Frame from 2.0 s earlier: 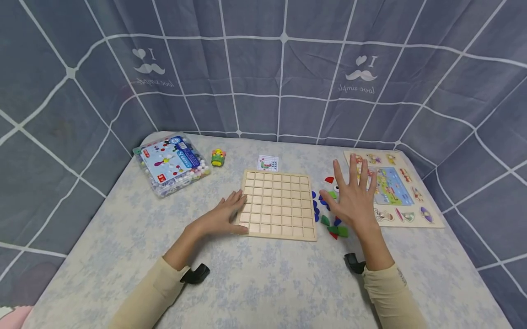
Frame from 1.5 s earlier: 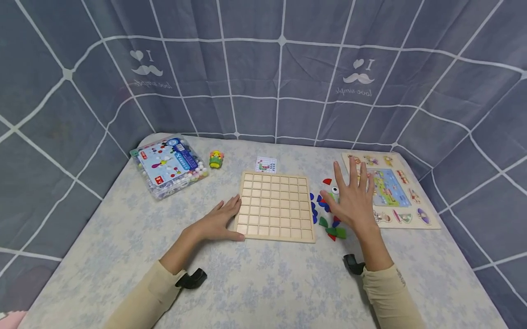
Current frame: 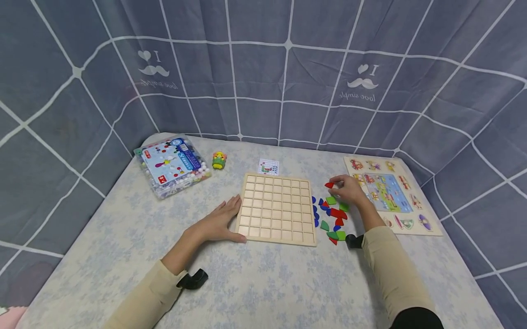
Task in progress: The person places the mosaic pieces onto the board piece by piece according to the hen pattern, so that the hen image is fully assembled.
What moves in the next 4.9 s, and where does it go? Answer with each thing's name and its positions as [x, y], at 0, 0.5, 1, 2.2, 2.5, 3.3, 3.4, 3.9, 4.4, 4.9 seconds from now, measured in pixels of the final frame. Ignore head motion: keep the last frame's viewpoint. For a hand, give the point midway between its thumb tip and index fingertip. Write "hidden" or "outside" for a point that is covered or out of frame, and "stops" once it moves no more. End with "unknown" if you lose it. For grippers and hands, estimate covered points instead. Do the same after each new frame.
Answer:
red quarter-circle mosaic piece: [329, 185] [328, 186] [321, 185] [288, 183] [277, 182] [262, 186] stops
right hand: [327, 186] [326, 187] [319, 186] [285, 184] [274, 184] [258, 187] stops

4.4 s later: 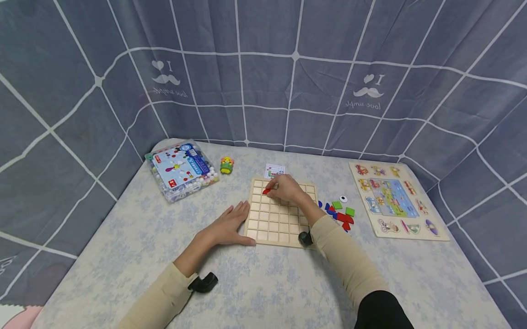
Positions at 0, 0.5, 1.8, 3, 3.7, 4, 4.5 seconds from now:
right hand: [263, 192] [264, 192] [316, 186] [339, 198] stops

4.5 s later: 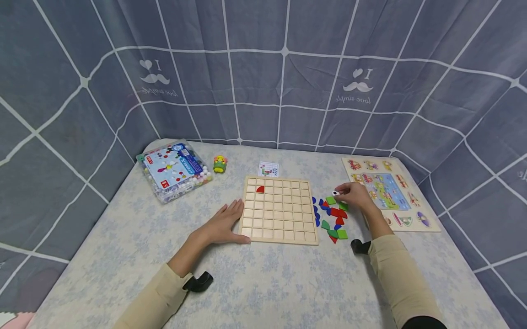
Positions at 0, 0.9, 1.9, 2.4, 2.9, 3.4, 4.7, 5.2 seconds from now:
white eye mosaic piece: [336, 193] [324, 190] [294, 191] [279, 190] [263, 192] [259, 195] stops
right hand: [333, 195] [320, 192] [290, 192] [275, 192] [259, 195] [255, 197] [256, 198] [269, 196]

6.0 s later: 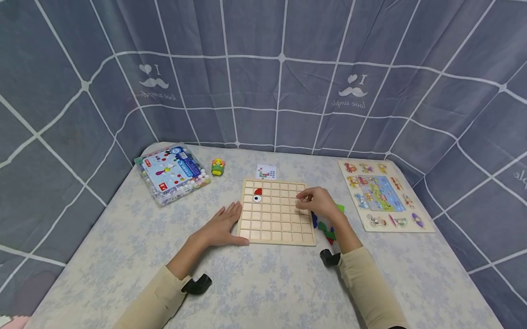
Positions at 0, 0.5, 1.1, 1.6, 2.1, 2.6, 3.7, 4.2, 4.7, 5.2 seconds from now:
red triangle mosaic piece: hidden hidden [324, 206] [324, 206] [325, 205] [324, 204] [307, 200] [293, 199] [281, 198] [269, 197]
right hand: [294, 202] [311, 203] [319, 205] [319, 207] [322, 207] [321, 207] [302, 203] [290, 202] [278, 201] [265, 200]

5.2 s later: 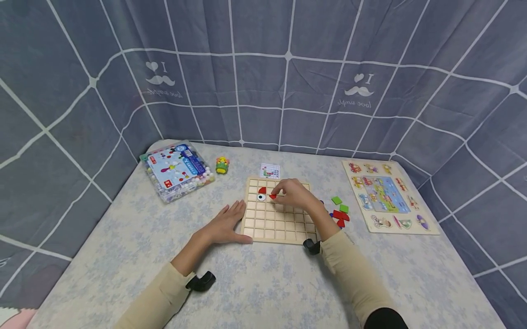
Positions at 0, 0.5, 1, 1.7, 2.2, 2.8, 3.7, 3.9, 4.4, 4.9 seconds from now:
red triangle mosaic piece: [273, 196] [257, 196] stops
right hand: [269, 199] [254, 198] [248, 199] [249, 199] [250, 199] [255, 198] [290, 197] [299, 200] [313, 201] [327, 200]

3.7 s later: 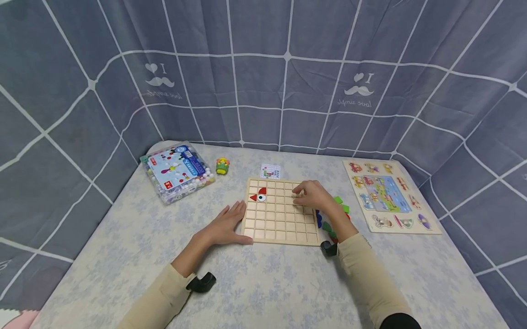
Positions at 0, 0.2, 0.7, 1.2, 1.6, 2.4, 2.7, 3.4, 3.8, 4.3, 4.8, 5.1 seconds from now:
green square mosaic piece: [338, 200] [337, 200] [337, 199] [337, 197] [337, 199] [336, 200] [336, 200] [319, 193] [297, 195] [275, 198] [263, 203] [261, 205]
right hand: [290, 197] [299, 200] [313, 201] [328, 200] [331, 200] [333, 202] [333, 202] [316, 195] [294, 197] [271, 199] [260, 205] [258, 207]

